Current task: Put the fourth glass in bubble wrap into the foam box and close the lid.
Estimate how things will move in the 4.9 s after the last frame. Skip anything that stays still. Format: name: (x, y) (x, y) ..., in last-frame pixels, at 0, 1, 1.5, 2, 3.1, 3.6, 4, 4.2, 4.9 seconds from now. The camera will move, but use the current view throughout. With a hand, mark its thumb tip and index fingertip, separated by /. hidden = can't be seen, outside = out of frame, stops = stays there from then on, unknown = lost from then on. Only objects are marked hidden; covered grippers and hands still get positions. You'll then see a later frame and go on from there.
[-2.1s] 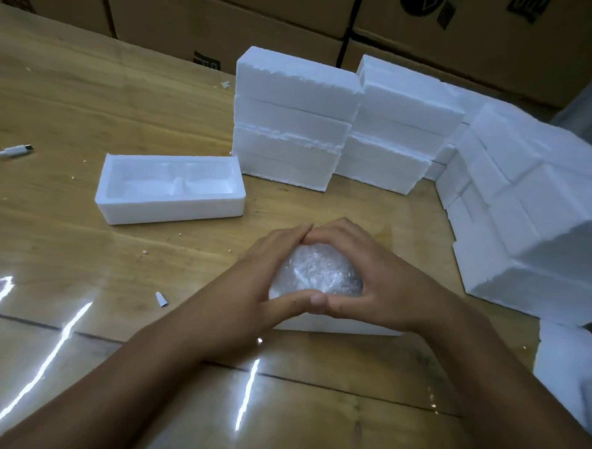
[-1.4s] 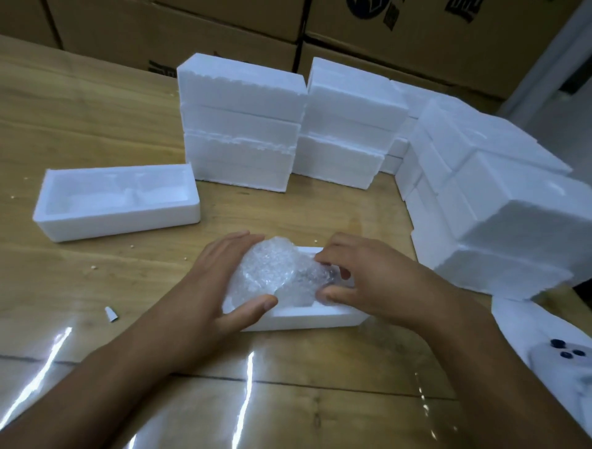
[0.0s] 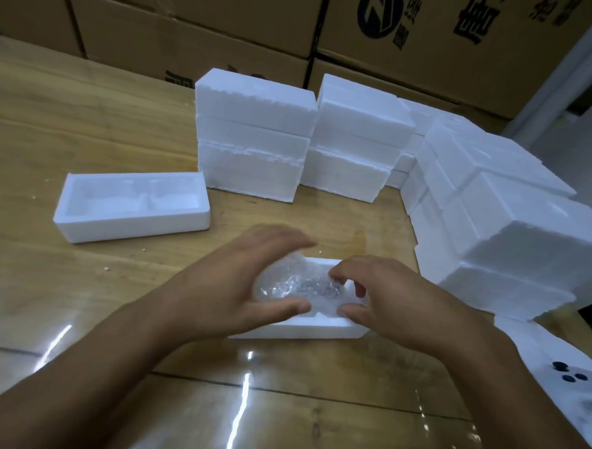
bubble-wrapped glass: (303, 285) (307, 292) (301, 291) (302, 286) (301, 287) (270, 284) hidden hidden hidden
white foam box lid: (133, 206) (133, 206) (133, 206) (133, 206) (112, 139) (343, 179) (317, 235) (312, 251) (314, 268)
left hand: (309, 308)/(316, 241) (306, 307)/(314, 269) (302, 306)/(314, 255) unknown
right hand: (332, 305)/(320, 279) (335, 307)/(341, 296) (331, 306)/(335, 298) (332, 304)/(337, 295) (140, 169)/(147, 160) (371, 122)/(359, 145) (377, 173)/(351, 182) (361, 222)/(349, 221) (357, 239)/(350, 243)

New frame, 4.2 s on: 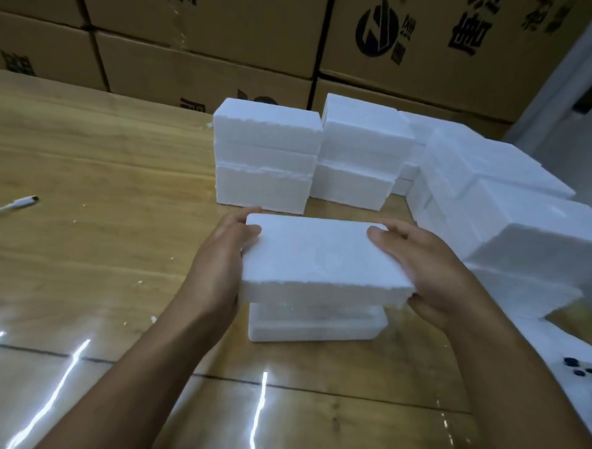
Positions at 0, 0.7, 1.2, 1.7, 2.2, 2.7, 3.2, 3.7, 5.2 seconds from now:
white foam box lid: (324, 258) (326, 275) (326, 277) (324, 283) (322, 283) (323, 281) (322, 282) (324, 281) (309, 284)
left hand: (254, 230)/(276, 209) (262, 254)/(278, 224) (260, 261)/(274, 228) (259, 267)/(278, 238) (272, 277)/(281, 253) (268, 270)/(276, 247) (267, 273)/(280, 252) (270, 268)/(280, 249) (285, 330)/(267, 242)
right hand: (368, 230)/(357, 230) (364, 246)/(359, 251) (366, 247)/(361, 248) (364, 253)/(357, 251) (365, 254)/(358, 249) (370, 252)/(360, 252) (367, 255)/(357, 250) (399, 239)/(378, 239) (284, 269)/(274, 245)

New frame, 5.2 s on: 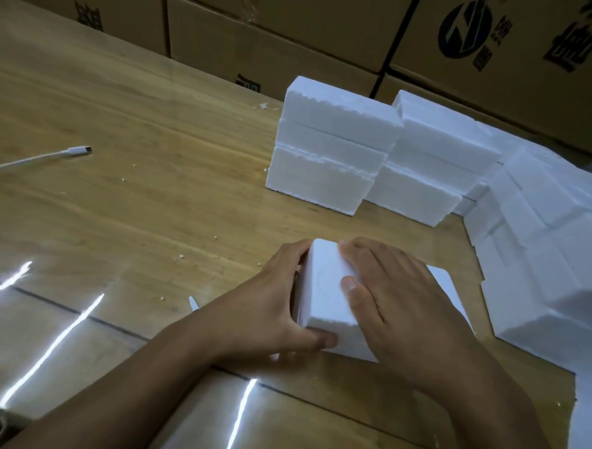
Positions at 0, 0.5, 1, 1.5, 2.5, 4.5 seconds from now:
white foam box base: (350, 351) (350, 351) (350, 351) (350, 351) (350, 351) (344, 339)
left hand: (336, 343)/(328, 238) (338, 342)/(335, 241) (336, 343)/(333, 239) (338, 343)/(336, 240) (338, 343)/(341, 244) (333, 253)/(328, 256)
right hand: (352, 275)/(334, 244) (351, 275)/(333, 240) (354, 349)/(336, 251) (353, 349)/(341, 241) (367, 330)/(346, 239) (463, 311)/(448, 302)

